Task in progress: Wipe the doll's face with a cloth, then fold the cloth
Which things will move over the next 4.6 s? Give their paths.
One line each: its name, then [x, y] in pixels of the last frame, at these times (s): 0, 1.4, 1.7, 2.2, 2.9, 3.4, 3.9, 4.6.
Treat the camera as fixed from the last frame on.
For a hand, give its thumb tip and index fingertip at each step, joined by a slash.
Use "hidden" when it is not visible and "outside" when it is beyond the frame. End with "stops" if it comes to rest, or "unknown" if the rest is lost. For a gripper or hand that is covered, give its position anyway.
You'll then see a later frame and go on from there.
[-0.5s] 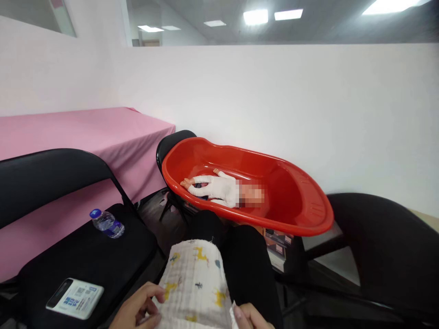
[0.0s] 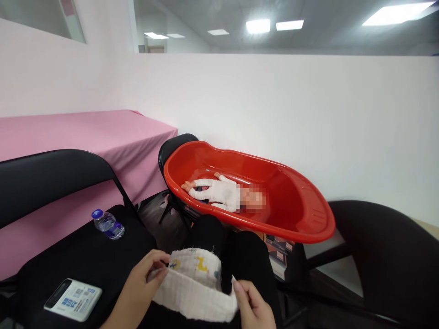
white patterned cloth: [195, 285] [192, 276] [191, 276] [193, 272] [192, 271] [191, 271] [192, 274] [187, 269]
left hand: [166, 269]/[169, 265] [171, 254]/[179, 253] [171, 249]/[176, 242] [188, 260]/[190, 241] [186, 265]/[189, 243] [185, 264]/[188, 243] [183, 273]/[188, 253] [174, 266]/[175, 246]
right hand: [233, 279]/[232, 294] [229, 258]/[225, 254] [220, 264]/[216, 246] [192, 271]/[197, 248] [192, 272]/[196, 248] [191, 271]/[197, 247] [185, 277]/[185, 253] [188, 280]/[200, 254]

